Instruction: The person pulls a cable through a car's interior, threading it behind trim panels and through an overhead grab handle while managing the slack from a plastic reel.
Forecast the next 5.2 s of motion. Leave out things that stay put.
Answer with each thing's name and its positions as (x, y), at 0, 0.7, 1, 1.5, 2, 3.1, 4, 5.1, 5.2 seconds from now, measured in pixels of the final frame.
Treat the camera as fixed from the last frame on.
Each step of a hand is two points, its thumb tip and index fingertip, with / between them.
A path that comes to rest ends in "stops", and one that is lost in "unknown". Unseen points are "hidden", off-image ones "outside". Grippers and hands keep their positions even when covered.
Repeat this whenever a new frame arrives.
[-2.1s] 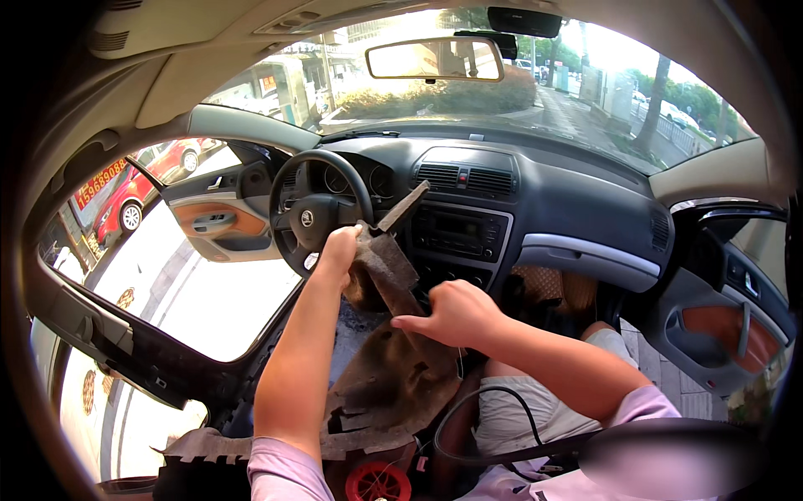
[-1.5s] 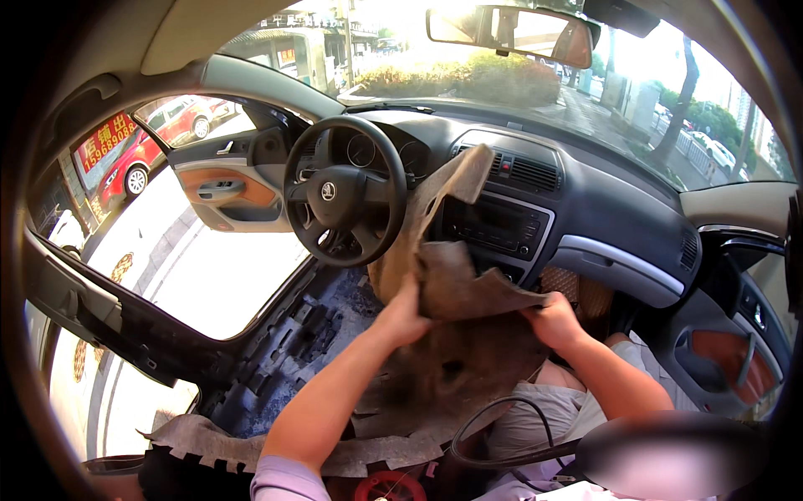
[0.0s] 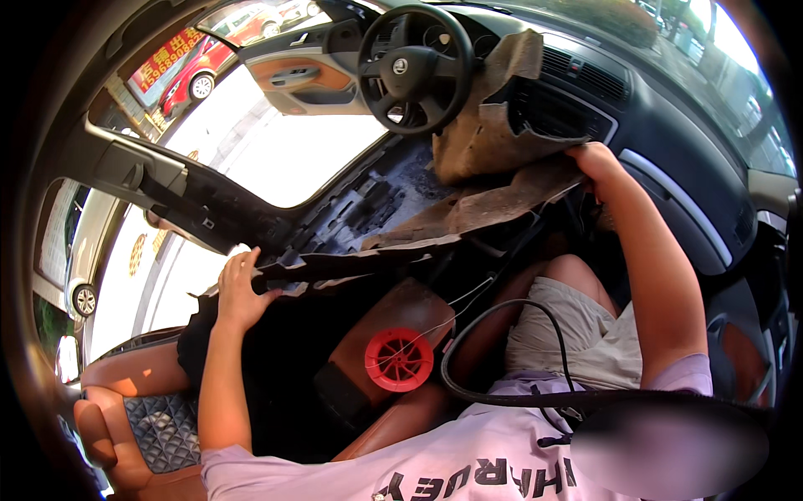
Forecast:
black car carpet with brown felt backing: (420, 232) (429, 253) (456, 260) (454, 260) (462, 254) (421, 287) (454, 261) (428, 261) (429, 263)
thin white cord: (458, 307) (549, 278) (585, 264) (714, 317) (608, 280) (565, 221) (579, 229) hidden hidden
small red thread snips: hidden hidden hidden (735, 362) hidden hidden (624, 260) hidden hidden
left hand: (276, 287)/(263, 256) (337, 360)/(330, 363) (410, 337)/(396, 345) (394, 235)/(369, 261) (394, 254)/(368, 282) (469, 389)/(479, 353) (478, 310)/(483, 300) (514, 262)/(510, 228) (516, 261)/(514, 228)
right hand: (564, 144)/(567, 161) (561, 165)/(580, 182) (616, 258)/(632, 278) (758, 309)/(750, 334) (643, 289)/(633, 288) (551, 189)/(548, 188) (603, 210)/(594, 218) (545, 207)/(558, 217) (549, 218)/(561, 229)

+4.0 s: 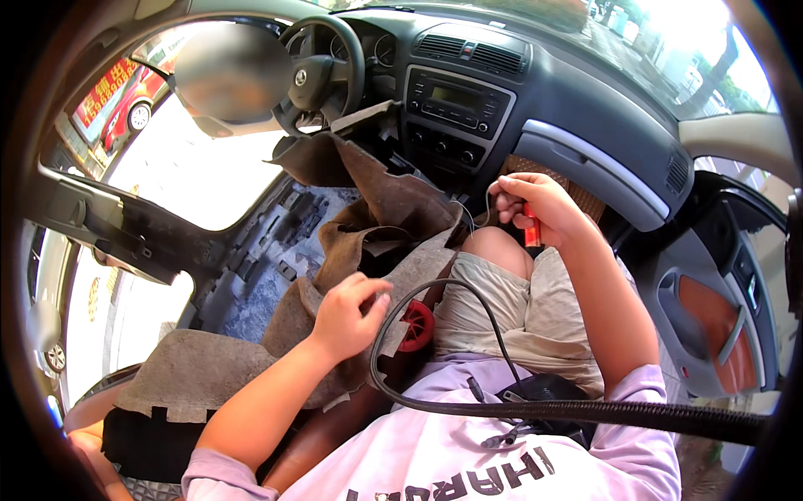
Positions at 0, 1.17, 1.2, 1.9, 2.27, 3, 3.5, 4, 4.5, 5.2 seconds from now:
black car carpet with brown felt backing: (351, 257) (336, 262) (337, 264) (328, 275) (336, 272) (334, 276) (334, 279) (333, 282) stops
thin white cord: (487, 207) hidden hidden (434, 231) (416, 185) (442, 198) (420, 212) stops
small red thread snips: (532, 228) hidden hidden hidden hidden (461, 229) (448, 249) (451, 256) stops
left hand: (383, 301)/(387, 290) (420, 249)/(410, 217) (422, 248)/(413, 216) (406, 226)/(399, 222) (414, 232)/(413, 226) (413, 233)/(411, 217) (413, 234)/(408, 219) (407, 232)/(403, 221) (401, 230)/(405, 223) (400, 231)/(407, 231)
right hand: (499, 181)/(492, 191) (441, 190)/(457, 198) (447, 200)/(463, 209) (419, 216)/(427, 222) (409, 156)/(408, 168) (430, 187)/(428, 182) (413, 212)/(410, 206) (409, 217)/(411, 211) (410, 220)/(414, 214) (414, 215)/(416, 215)

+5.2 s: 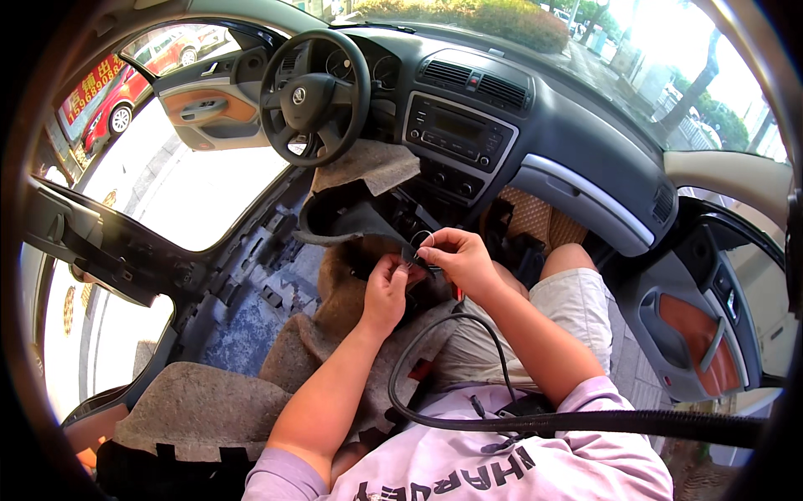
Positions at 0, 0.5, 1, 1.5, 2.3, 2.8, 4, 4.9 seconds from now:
black car carpet with brown felt backing: (339, 319) (335, 315) (338, 318) (339, 319) (339, 319) (311, 337) (304, 344) (306, 342)
thin white cord: (418, 244) (427, 255) (413, 257) (417, 261) (393, 290) (384, 277) (376, 282) (364, 282)
small red thread snips: (458, 294) (481, 277) (478, 293) (474, 310) hidden hidden hidden hidden
left hand: (405, 264)/(411, 264) (414, 300)/(414, 299) (426, 318)/(427, 313) (438, 326)/(443, 321) (324, 376)/(320, 360) (256, 372)/(254, 358) (335, 409)/(338, 395) (349, 396)/(351, 392)
right hand: (422, 250)/(424, 250) (467, 223)/(463, 219) (502, 247)/(501, 226) (425, 287)/(424, 292) (385, 354)/(380, 349) (363, 352)/(360, 352) (344, 378)/(338, 378) (353, 362)/(351, 354)

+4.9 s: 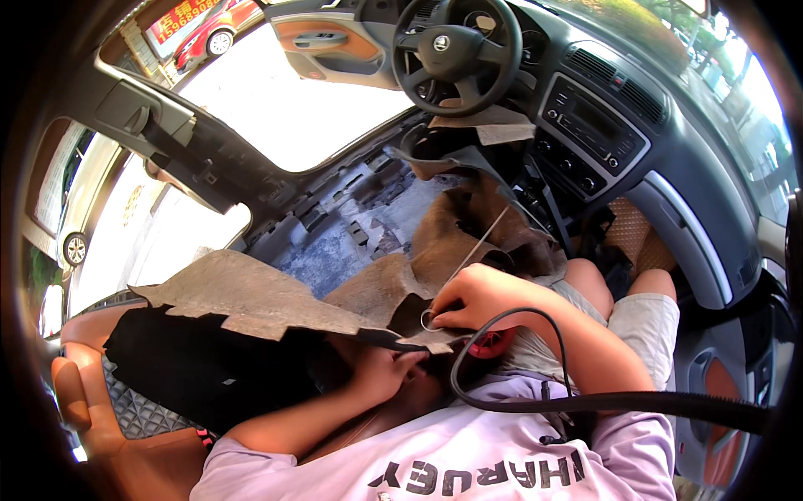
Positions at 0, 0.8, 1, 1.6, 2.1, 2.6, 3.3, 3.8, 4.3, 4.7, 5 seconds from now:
black car carpet with brown felt backing: (383, 288) (380, 234) (378, 214) (357, 224) stops
red plastic reel: (489, 341) (498, 296) (464, 263) (335, 193) (320, 278) (314, 329) (306, 320) (302, 307) (312, 316) (332, 230) (566, 285)
thin white cord: (479, 244) (440, 312) (433, 303) (372, 232) (326, 221) (328, 246) (343, 240) (342, 242) (341, 239) (327, 181) (441, 217)
small red thread snips: hidden hidden hidden (481, 276) (463, 241) hidden hidden hidden hidden hidden hidden
left hand: (419, 354)/(420, 351) (495, 373)/(483, 371) (504, 379)/(493, 376) (464, 309)/(459, 311) (345, 271)/(345, 279) (323, 339)/(322, 338) (316, 340)/(314, 342) (316, 314)/(316, 313) (329, 328)/(328, 328) (344, 264)/(345, 263) (563, 353)/(578, 345)
right hand: (443, 322)/(441, 313) (522, 285)/(530, 271) (489, 280)/(502, 280) (448, 233)/(445, 231) (422, 217)/(417, 217) (378, 280)/(370, 275) (375, 279)/(376, 275) (374, 285)/(376, 282) (375, 286)/(377, 282) (375, 259)/(371, 255) (591, 238)/(549, 247)

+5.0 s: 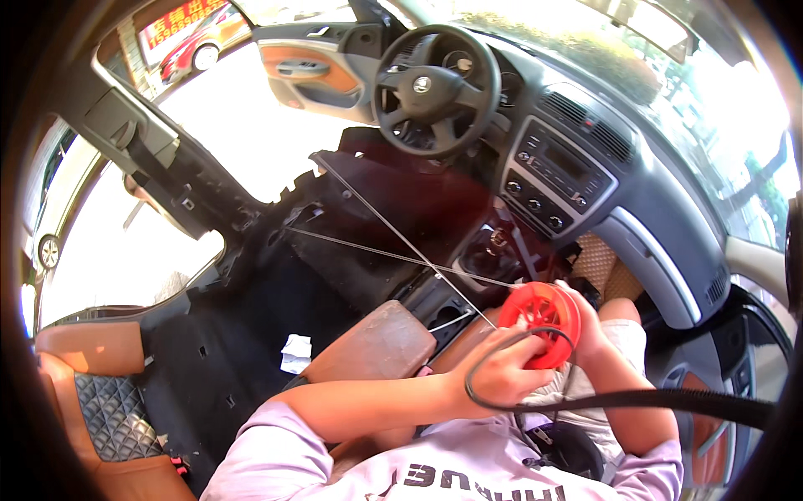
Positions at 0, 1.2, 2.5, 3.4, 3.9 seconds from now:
red plastic reel: (540, 326) (583, 327) (598, 307) (500, 378) (500, 378)
thin white cord: (420, 259) (460, 273) (489, 273) (456, 296) (501, 313)
small red thread snips: hidden (580, 380) (585, 374) (608, 389) (621, 397)
left hand: (537, 384)/(550, 376) (541, 403)/(544, 402) (543, 397)/(550, 394) (541, 402)/(547, 398) (534, 356)/(539, 354)
right hand: (562, 278)/(522, 287) (596, 334)/(588, 337) (593, 326)/(588, 316) (561, 371)/(543, 357) (630, 361)/(622, 355)

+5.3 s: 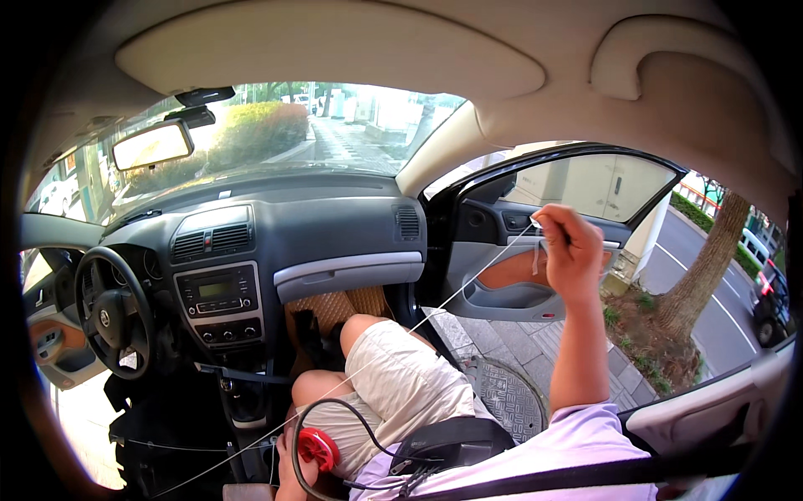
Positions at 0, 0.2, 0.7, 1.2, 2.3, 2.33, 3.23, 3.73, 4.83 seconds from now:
thin white cord: (401, 341) (428, 334) (372, 298) (372, 309) (605, 151) (612, 151) (389, 270) hidden (242, 377)
beige grab handle: (671, 35) (671, 35) (671, 35) (675, 141) (664, 143) (666, 143) (668, 146) (673, 148) (612, 82)
left hand: (319, 461)/(288, 427) (316, 457)/(293, 429) (307, 461)/(293, 442) (319, 449)/(316, 433) (621, 65)/(611, 70) (626, 69)/(616, 71) (650, 108)/(631, 112) (664, 112)/(652, 112) (81, 361)/(84, 338)
right hand: (541, 216)/(540, 216) (586, 193)/(588, 188) (583, 134)/(629, 87) (561, 144)/(584, 95) (638, 143)/(603, 104) (640, 141)/(604, 107) (630, 160)/(637, 125) (635, 143)/(625, 127) (500, 250)/(485, 249)

